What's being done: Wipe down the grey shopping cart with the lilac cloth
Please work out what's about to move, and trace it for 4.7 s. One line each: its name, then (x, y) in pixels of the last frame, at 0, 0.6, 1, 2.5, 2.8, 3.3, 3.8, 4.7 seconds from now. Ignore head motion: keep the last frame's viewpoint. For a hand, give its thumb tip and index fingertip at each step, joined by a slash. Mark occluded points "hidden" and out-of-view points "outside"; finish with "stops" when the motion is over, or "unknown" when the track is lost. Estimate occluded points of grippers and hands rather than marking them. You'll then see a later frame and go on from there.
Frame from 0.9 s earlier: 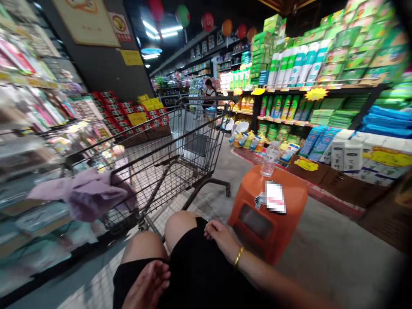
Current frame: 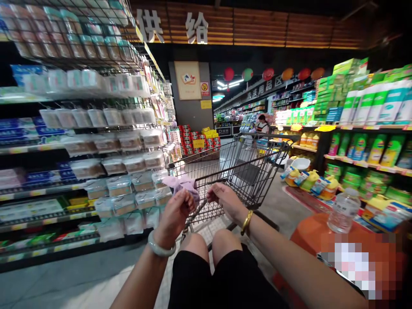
lilac cloth: (182, 185) (182, 185) (182, 185) (195, 184) (210, 182) (203, 183) (204, 187) (204, 180)
left hand: (188, 191)/(187, 202) (139, 158)/(169, 195) (155, 172)/(178, 200) (187, 174)/(187, 177) (193, 179)/(191, 186) (195, 180)/(192, 185) (191, 182)/(188, 187) (190, 178)/(191, 179)
right hand: (213, 184)/(210, 195) (238, 143)/(231, 181) (226, 165)/(221, 192) (186, 192)/(183, 190) (208, 186)/(202, 183) (200, 185)/(198, 173) (203, 184)/(199, 178) (201, 184)/(200, 180)

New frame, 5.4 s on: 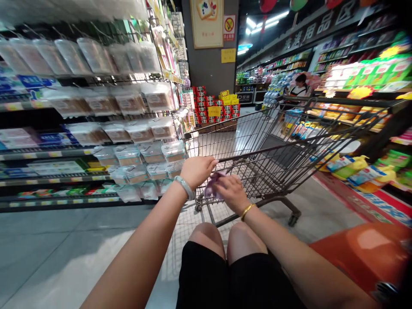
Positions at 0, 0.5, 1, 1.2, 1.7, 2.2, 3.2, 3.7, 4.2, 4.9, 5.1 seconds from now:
grey wire shopping cart: (256, 154) (262, 154) (260, 152) (260, 152) (258, 154) (251, 155) (237, 163) (235, 165) (220, 164) (246, 193) (249, 195)
lilac cloth: (214, 184) (229, 175) (242, 164) (235, 173) (232, 177) (230, 179) (217, 189) (214, 188) (209, 201) (224, 210) (230, 214)
left hand: (217, 161)/(211, 167) (230, 155)/(220, 166) (239, 154)/(229, 165) (237, 155)/(228, 166) (234, 161)/(225, 170) (225, 167)/(215, 177) (206, 177)/(198, 189) (201, 179)/(191, 192) (200, 180)/(188, 194) (209, 197)/(195, 213) (210, 201)/(196, 217)
right hand: (215, 186)/(212, 185) (230, 176)/(228, 173) (242, 169)/(239, 164) (240, 174)/(237, 172) (236, 181)/(233, 178) (230, 184)/(225, 180) (217, 194)/(213, 190) (222, 193)/(216, 190) (211, 206)/(209, 205) (229, 217)/(226, 209) (231, 219)/(229, 209)

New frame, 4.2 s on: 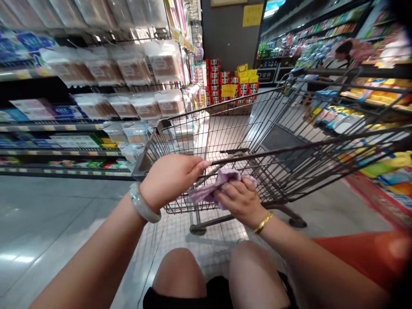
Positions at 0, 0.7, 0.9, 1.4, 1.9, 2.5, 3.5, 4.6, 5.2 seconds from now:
grey wire shopping cart: (235, 146) (263, 178) (267, 180) (261, 177) (252, 178) (240, 174) (231, 181) (229, 184) (228, 184)
lilac cloth: (218, 187) (234, 199) (241, 204) (243, 189) (215, 216) (217, 207) (248, 199) (215, 220) (218, 238)
left hand: (210, 162)/(195, 177) (220, 183)/(201, 199) (221, 189)/(202, 204) (213, 191)/(197, 206) (196, 195)/(178, 209) (162, 205)/(151, 217) (194, 193)/(181, 207) (167, 203)/(158, 217) (154, 206)/(150, 215)
right hand: (220, 192)/(217, 191) (239, 207)/(237, 198) (242, 209)/(240, 198) (247, 202)/(247, 192) (234, 211)/(225, 203) (245, 211)/(237, 200) (250, 208)/(248, 192) (217, 230)/(207, 222) (221, 247)/(213, 242)

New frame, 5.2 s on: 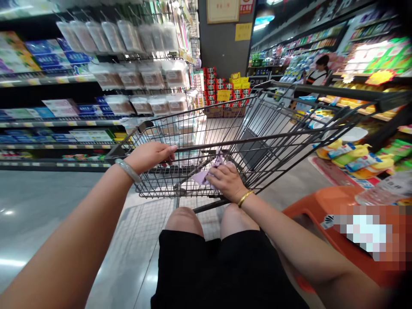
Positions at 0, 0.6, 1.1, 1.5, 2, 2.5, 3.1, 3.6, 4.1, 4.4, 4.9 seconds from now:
grey wire shopping cart: (216, 142) (212, 141) (210, 141) (208, 142) (204, 143) (197, 144) (199, 143) (199, 142) (201, 142) (201, 143) (198, 145)
lilac cloth: (210, 171) (222, 160) (246, 147) (255, 141) (245, 151) (241, 152) (254, 150) (233, 165) (219, 176) (209, 175) (202, 181)
left hand: (178, 148)/(173, 160) (212, 140)/(212, 138) (229, 142)/(217, 152) (217, 144)/(206, 153) (198, 144)/(190, 152) (244, 135)/(232, 142) (240, 135)/(227, 142) (235, 137)/(227, 138) (193, 145)/(186, 145) (183, 145)/(174, 150) (193, 143)/(185, 147)
right hand: (212, 175)/(208, 174) (228, 167)/(222, 164) (249, 152)/(243, 148) (258, 151)/(251, 147) (255, 152)/(249, 151) (248, 153)/(246, 150) (252, 155)/(253, 146) (235, 169)/(233, 165) (222, 178)/(218, 175) (211, 178)/(206, 174) (202, 183)/(197, 178)

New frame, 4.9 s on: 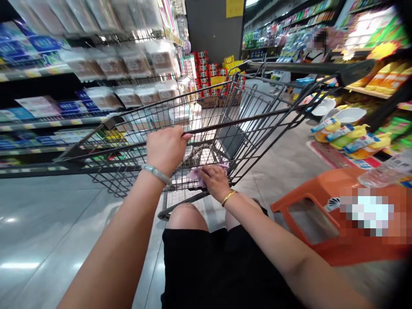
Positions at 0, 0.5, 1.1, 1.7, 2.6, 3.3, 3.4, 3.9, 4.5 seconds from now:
grey wire shopping cart: (194, 136) (197, 137) (196, 132) (181, 138) (186, 139) (211, 135) (214, 134) (225, 141) (232, 144)
lilac cloth: (202, 174) (209, 170) (222, 137) (189, 155) (225, 154) (255, 145) (257, 152) (268, 178) (267, 183)
left hand: (189, 134)/(180, 140) (202, 128)/(193, 134) (213, 127)/(210, 128) (135, 168)/(126, 184) (207, 181)/(201, 181) (225, 178)/(226, 178) (228, 178)/(229, 177) (240, 176)/(234, 174) (249, 173)/(240, 172)
right hand: (203, 177)/(196, 172) (208, 168)/(204, 165) (205, 149)/(201, 140) (187, 159)/(181, 154) (223, 161)/(225, 149) (253, 149)/(259, 141) (254, 153)/(258, 145) (265, 179)/(268, 169) (263, 192)/(278, 176)

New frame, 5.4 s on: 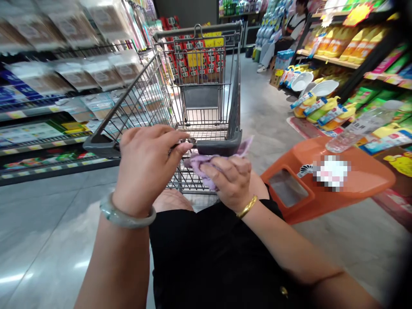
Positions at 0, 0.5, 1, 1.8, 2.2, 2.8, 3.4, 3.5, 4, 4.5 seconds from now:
lilac cloth: (211, 166) (215, 166) (218, 166) (202, 162) (189, 164) (183, 173) (198, 174) (200, 178) (213, 177) (223, 168)
left hand: (191, 143)/(192, 139) (194, 144)/(184, 151) (182, 139)/(181, 143) (173, 136)/(179, 136) (156, 135)/(160, 144) (153, 134)/(159, 143) (154, 134)/(160, 143) (154, 134)/(160, 143) (151, 135)/(159, 143) (157, 135)/(162, 141)
right hand: (208, 174)/(199, 170) (199, 175)/(193, 172) (204, 168)/(198, 166) (190, 170)/(185, 167) (170, 170)/(167, 167) (171, 184)/(167, 180) (190, 184)/(185, 181) (193, 185)/(189, 184) (211, 182)/(205, 180) (225, 171)/(219, 168)

